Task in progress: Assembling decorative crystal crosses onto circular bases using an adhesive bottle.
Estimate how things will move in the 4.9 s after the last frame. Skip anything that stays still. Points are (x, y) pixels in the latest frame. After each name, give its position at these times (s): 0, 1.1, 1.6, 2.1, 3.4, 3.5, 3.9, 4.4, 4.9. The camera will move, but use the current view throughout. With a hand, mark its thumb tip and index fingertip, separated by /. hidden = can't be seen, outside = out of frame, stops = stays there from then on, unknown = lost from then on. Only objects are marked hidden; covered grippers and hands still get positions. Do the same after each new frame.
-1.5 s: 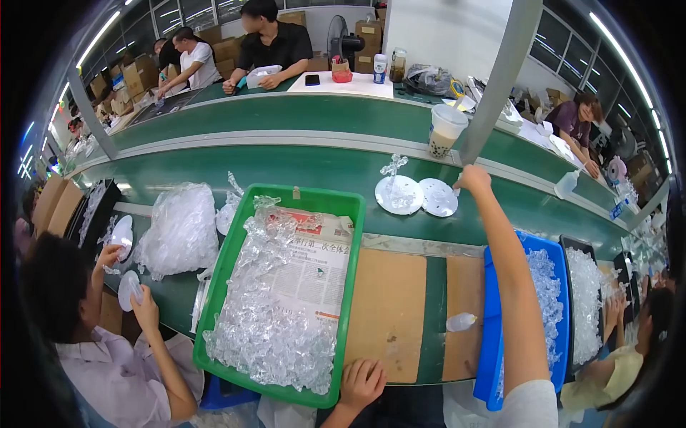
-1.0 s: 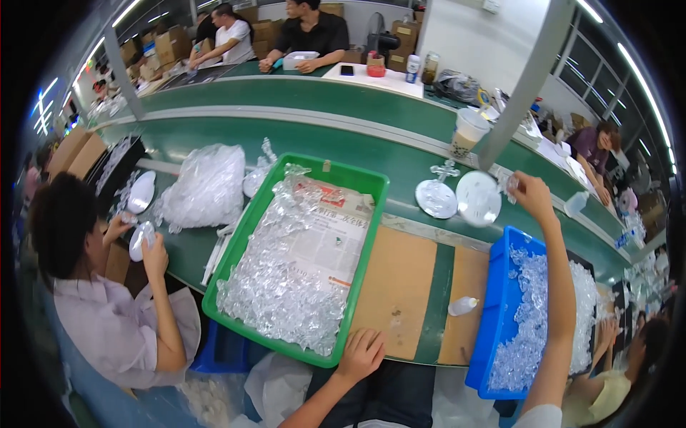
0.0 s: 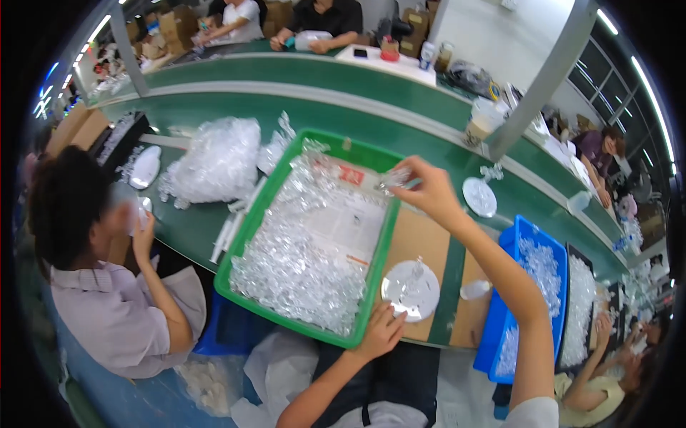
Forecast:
clear crystal ornament: (394, 180) (408, 306) (409, 304) (430, 307) (407, 298) stops
small clear crystal ornament: hidden hidden hidden hidden hidden hidden (523, 294) (429, 330) (427, 300)
left hand: (402, 327)/(406, 312) (400, 330)/(403, 320) (400, 330)/(404, 317) (410, 319)/(402, 293) (391, 331)/(392, 305) (395, 330)/(396, 305) (396, 328)/(398, 306) (416, 338)/(415, 322) (404, 326)/(408, 315)
right hand: (394, 190)/(399, 177) (406, 309)/(414, 300) (404, 307)/(413, 298) (423, 315)/(432, 302) (516, 293)/(516, 288) (522, 283)/(524, 281) (515, 305)/(528, 291) (438, 338)/(449, 316) (427, 303)/(430, 293)

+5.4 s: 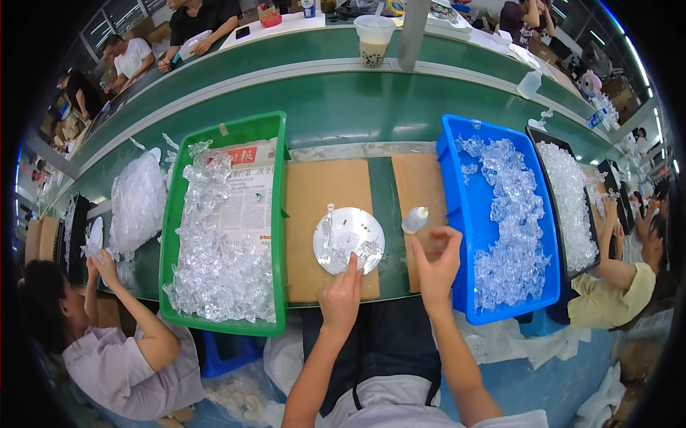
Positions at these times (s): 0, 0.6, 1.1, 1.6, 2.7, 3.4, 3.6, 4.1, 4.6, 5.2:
small adhesive squeeze bottle: (415, 219) (404, 288) (398, 288) (400, 287) (402, 288) (377, 294) (375, 292) (375, 290) (399, 264) (415, 226)
left hand: (360, 273)/(353, 253) (353, 274)/(350, 254) (352, 273)/(349, 253) (352, 273)/(349, 253) (357, 274)/(351, 253) (340, 262)/(332, 255) (339, 262)/(335, 270) (340, 262)/(330, 246) (339, 266)/(330, 247) (335, 293)/(332, 279)
right hand: (409, 242)/(426, 233) (402, 299)/(409, 280) (397, 299)/(400, 280) (396, 298)/(401, 280) (398, 299)/(406, 281) (376, 304)/(382, 288) (374, 304)/(381, 287) (374, 302)/(379, 286) (397, 283)/(409, 258) (415, 266)/(439, 241)

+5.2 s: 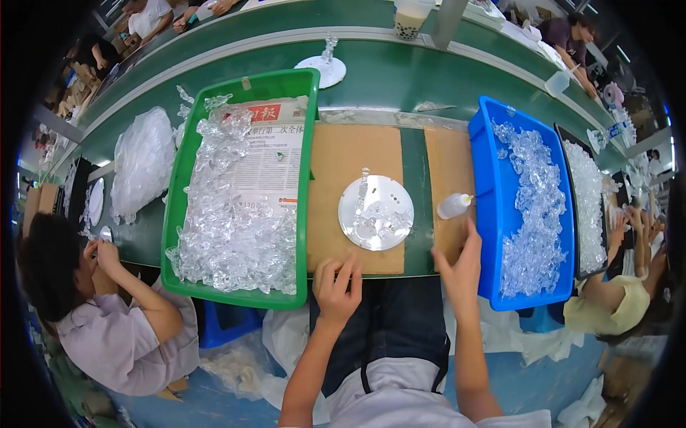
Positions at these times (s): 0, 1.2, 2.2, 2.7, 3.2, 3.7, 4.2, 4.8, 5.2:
white round base with crystal cross: (376, 213) (376, 213) (376, 213) (376, 213) (376, 213) (362, 188) (396, 64) stops
white round base with crystal cross: (320, 72) (320, 72) (320, 72) (320, 72) (320, 72) (320, 72) (320, 72) (451, 27) (364, 209)
left hand: (355, 266)/(355, 251) (360, 276)/(358, 260) (359, 277)/(359, 262) (361, 280)/(360, 264) (360, 280)/(360, 264) (354, 282)/(353, 266) (352, 285)/(350, 270) (355, 275)/(351, 258) (372, 251)/(364, 227)
right hand: (440, 245)/(467, 221) (374, 230)/(383, 218) (380, 204)/(367, 202) (387, 226)/(392, 208) (382, 226)/(387, 222) (379, 168)/(368, 158) (474, 55)/(483, 48) (509, 43)/(504, 33) (351, 136)/(338, 129)

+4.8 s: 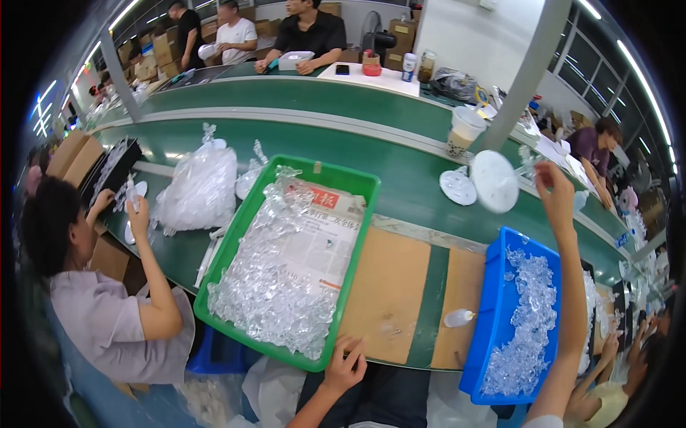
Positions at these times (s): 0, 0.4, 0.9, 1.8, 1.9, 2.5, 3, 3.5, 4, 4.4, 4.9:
white round base with crystal cross: (494, 180) (386, 304) stops
clear crystal ornament: hidden hidden (326, 200) (390, 328) (387, 322) (386, 311) (387, 309) (387, 309) (386, 312) (377, 312) (377, 312)
left hand: (362, 355)/(363, 341) (382, 339)/(382, 318) (393, 339)/(391, 318) (382, 336)/(379, 317) (377, 336)/(370, 315) (390, 348)/(388, 328) (391, 348)/(388, 328) (390, 348)/(387, 329) (395, 353)/(393, 324) (385, 350)/(388, 324) (384, 349)/(388, 324)
right hand: (537, 182)/(535, 173) (396, 248)/(388, 240) (330, 201)/(332, 192) (396, 335)/(404, 318) (400, 325)/(404, 313) (391, 311)/(398, 300) (387, 312)/(392, 302) (386, 312)/(394, 300) (384, 320)/(391, 302) (520, 319)/(529, 307) (519, 305)/(523, 301)

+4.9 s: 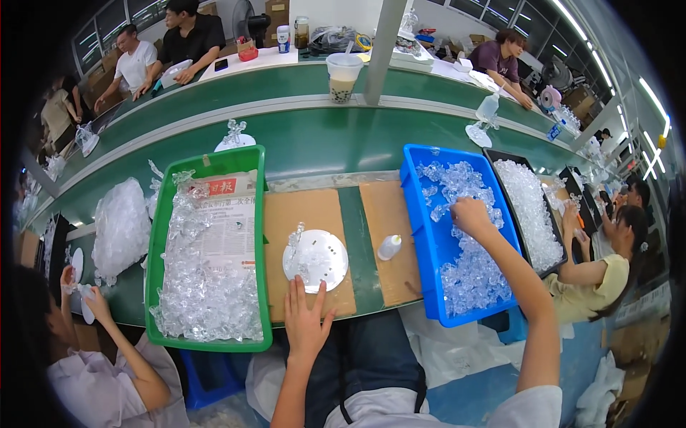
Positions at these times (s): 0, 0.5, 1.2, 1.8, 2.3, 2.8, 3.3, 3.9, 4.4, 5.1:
white round base with crystal cross: (236, 143) (236, 143) (236, 143) (236, 143) (236, 143) (236, 143) (346, 144) (339, 202) stops
small adhesive squeeze bottle: (389, 247) (389, 247) (389, 247) (389, 247) (389, 247) (389, 247) (389, 247) (389, 247) (364, 297) (350, 306)
small clear crystal ornament: hidden (436, 223) (442, 223) (332, 272) (324, 272) stops
left hand: (332, 309)/(323, 283) (330, 310)/(322, 283) (331, 310)/(323, 282) (335, 308)/(320, 283) (338, 310)/(318, 283) (332, 310)/(323, 282) (331, 312)/(322, 285) (323, 298)/(319, 274) (312, 292)/(310, 274) (314, 293)/(311, 275)
right hand: (454, 217)/(456, 211) (431, 230)/(431, 227) (442, 230)/(441, 218) (338, 272)/(336, 258) (328, 273)/(334, 263) (335, 194)/(334, 175) (357, 128)/(365, 114) (402, 263)/(433, 235) (361, 304)/(370, 282) (350, 315)/(352, 297)

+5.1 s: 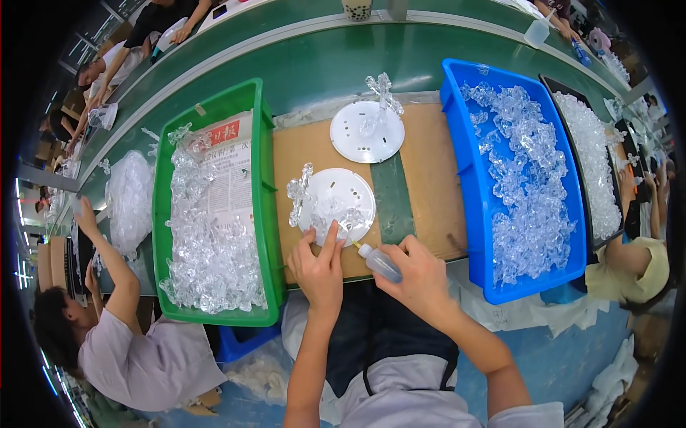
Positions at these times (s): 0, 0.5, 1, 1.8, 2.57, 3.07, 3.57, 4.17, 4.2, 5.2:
small adhesive squeeze bottle: (381, 263) (384, 259) (390, 257) (360, 267) (353, 267) (348, 267) (416, 219) hidden hidden (433, 204)
left hand: (340, 244)/(335, 223) (339, 244)/(335, 224) (340, 244)/(335, 224) (322, 229)/(306, 210) (316, 221)/(309, 208) (316, 222)/(308, 208) (315, 226)/(307, 211) (336, 266)/(333, 258) (338, 265)/(334, 257) (344, 269)/(337, 255)
right hand: (381, 273)/(384, 251) (382, 267)/(387, 248) (386, 263)/(394, 244) (357, 277)/(366, 256) (351, 276)/(358, 257) (346, 277)/(352, 256) (404, 234)/(425, 207) (393, 222)/(362, 189) (368, 204)/(327, 184) (381, 92)/(396, 80)

